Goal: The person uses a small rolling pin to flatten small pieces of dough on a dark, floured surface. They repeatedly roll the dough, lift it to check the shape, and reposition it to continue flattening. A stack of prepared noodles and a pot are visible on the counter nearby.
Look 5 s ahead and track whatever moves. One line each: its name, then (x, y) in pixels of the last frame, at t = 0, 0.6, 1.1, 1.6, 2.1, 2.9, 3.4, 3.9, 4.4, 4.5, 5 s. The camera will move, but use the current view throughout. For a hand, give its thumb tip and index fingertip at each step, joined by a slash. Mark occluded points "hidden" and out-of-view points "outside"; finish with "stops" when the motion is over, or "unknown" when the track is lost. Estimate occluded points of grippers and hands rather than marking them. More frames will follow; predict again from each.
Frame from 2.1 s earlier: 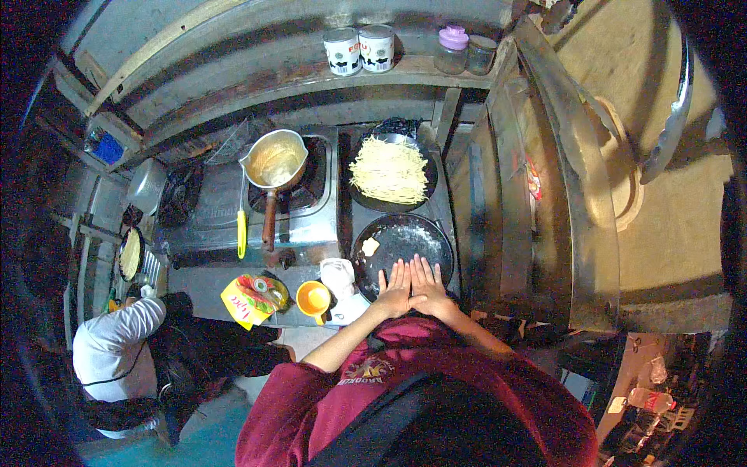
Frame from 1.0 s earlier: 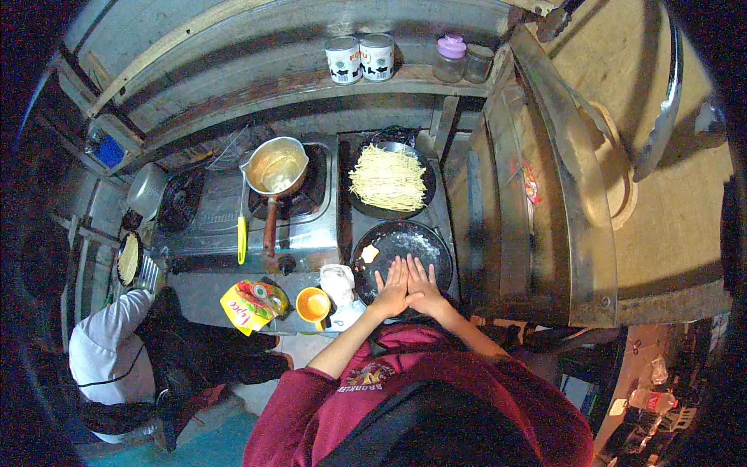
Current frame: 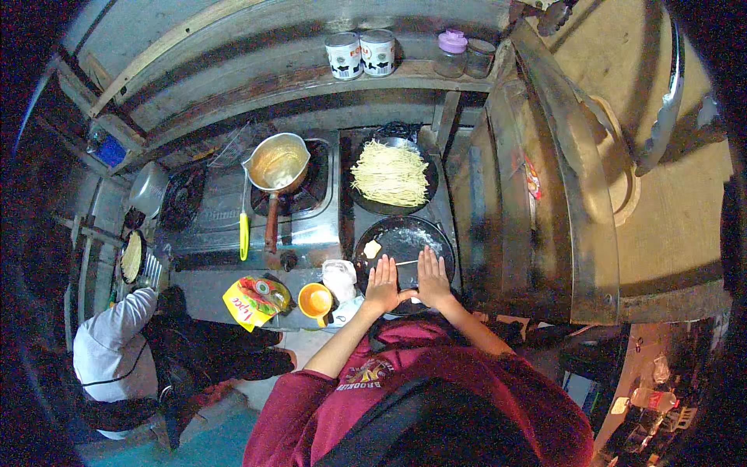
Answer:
right hand: (411, 291)/(423, 252) (404, 287)/(408, 254) (407, 289)/(421, 249) (408, 298)/(411, 263) (409, 286)/(420, 249) (402, 286)/(402, 250) (402, 287)/(416, 247) (409, 302)/(408, 263) (407, 300)/(425, 256) (404, 289)/(426, 247) (412, 302)/(432, 259)

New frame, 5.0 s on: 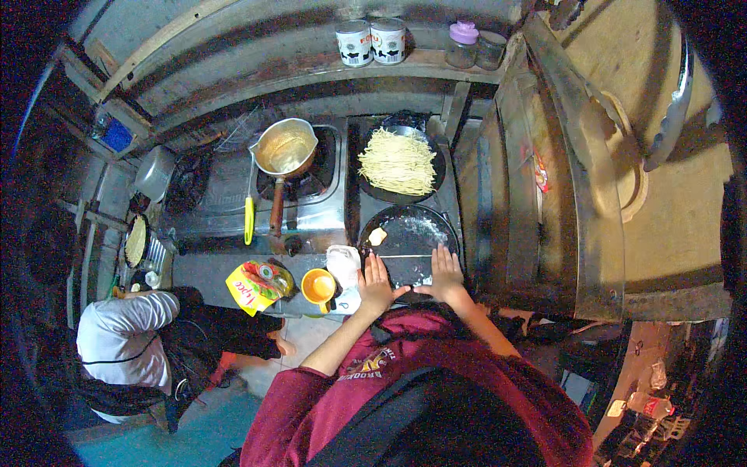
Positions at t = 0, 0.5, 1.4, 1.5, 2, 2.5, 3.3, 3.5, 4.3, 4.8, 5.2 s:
thin dough strand: (406, 256) (411, 254) (415, 255) (409, 232) (399, 183) hidden hidden hidden hidden hidden hidden
left hand: (408, 290)/(377, 256) (412, 290)/(389, 256) (395, 251)/(392, 248) (389, 224)/(387, 225) (373, 183)/(375, 179) (378, 241)/(380, 232) (385, 242)/(382, 237) (380, 237)/(376, 231) (428, 271)/(411, 240) unknown
right hand: (416, 291)/(437, 249) (417, 288)/(439, 248) (434, 259)/(438, 257) (430, 242)/(433, 240) (420, 187)/(424, 179) (384, 241)/(384, 234) (414, 262)/(415, 267) (414, 260)/(417, 262) (411, 263)/(414, 237) (411, 266)/(414, 237) (412, 273)/(415, 244)

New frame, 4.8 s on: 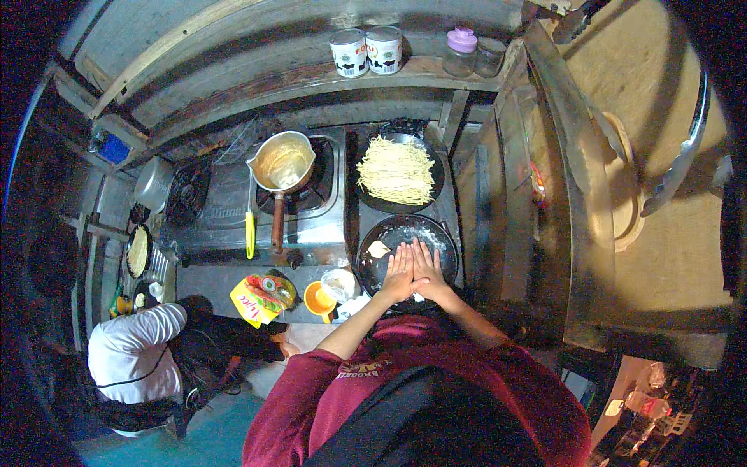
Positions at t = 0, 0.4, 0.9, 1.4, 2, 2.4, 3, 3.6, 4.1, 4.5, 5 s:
right hand: (410, 275)/(412, 246) (411, 281)/(413, 253) (405, 276)/(408, 250) (410, 277)/(410, 250) (413, 274)/(416, 246) (413, 290)/(412, 260) (413, 277)/(421, 243) (408, 280)/(409, 250) (413, 284)/(418, 251) (413, 284)/(423, 245) (411, 303)/(427, 258)

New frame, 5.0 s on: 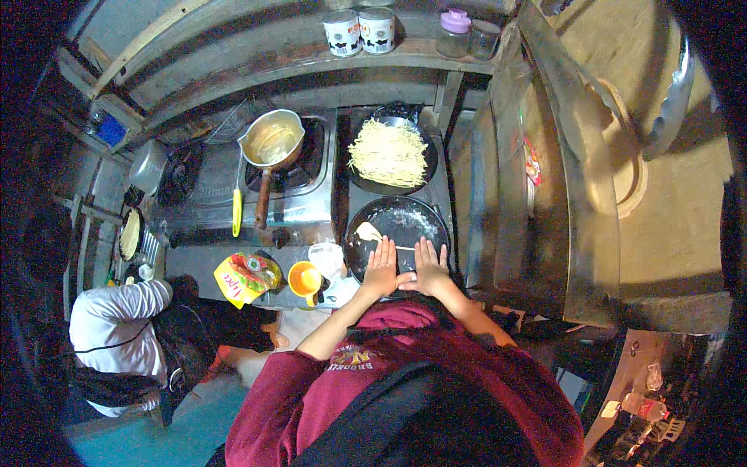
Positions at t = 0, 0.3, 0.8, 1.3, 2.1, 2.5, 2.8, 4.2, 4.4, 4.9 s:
left hand: (413, 276)/(390, 240) (407, 262)/(389, 236) (418, 284)/(402, 247) (415, 279)/(395, 240) (416, 278)/(397, 239) (414, 274)/(394, 236) (413, 283)/(394, 247) (403, 288)/(388, 252) (406, 278)/(388, 243) (406, 278)/(391, 241)
right hand: (401, 290)/(420, 243) (404, 272)/(422, 231) (400, 288)/(406, 247) (407, 275)/(415, 234) (399, 274)/(403, 239) (401, 269)/(402, 233) (403, 282)/(404, 242) (395, 281)/(410, 241) unknown

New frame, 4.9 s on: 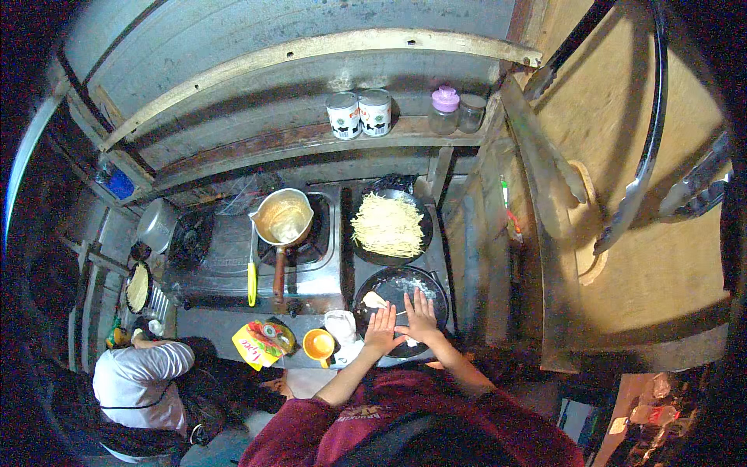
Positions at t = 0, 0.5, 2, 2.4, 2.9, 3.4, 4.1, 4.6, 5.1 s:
thin dough strand: (402, 312) (402, 312) (398, 320) (399, 317) (401, 327) (401, 323) (392, 236) hidden hidden
left hand: (408, 337)/(393, 306) (407, 335)/(393, 304) (410, 346)/(390, 316) (405, 341)/(386, 310) (388, 347)/(379, 328) (384, 330)/(380, 323) (371, 232)/(369, 233) (372, 272)/(373, 267) (384, 311)/(382, 302)

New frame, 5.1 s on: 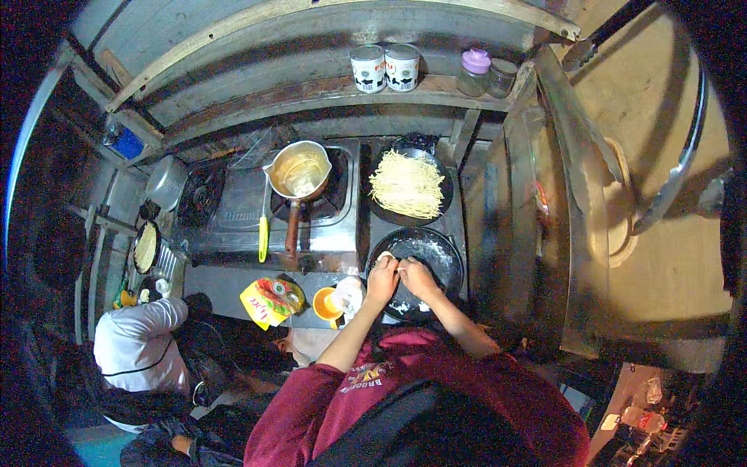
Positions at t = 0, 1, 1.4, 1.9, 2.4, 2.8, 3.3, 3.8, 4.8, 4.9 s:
left hand: (398, 273)/(396, 264) (418, 288)/(415, 267) (430, 303)/(416, 272) (424, 294)/(415, 269) (409, 281)/(408, 277) (432, 295)/(414, 265) (431, 297)/(409, 262) (427, 298)/(403, 262) (430, 310)/(412, 273) (430, 308)/(412, 271)
right hand: (401, 270)/(402, 266) (408, 297)/(411, 269) (412, 283)/(418, 259) (419, 287)/(427, 260) (418, 282)/(419, 279) (413, 292)/(413, 267) (416, 288)/(423, 259) (418, 295)/(430, 261) (417, 301)/(425, 267) (418, 301)/(426, 266)

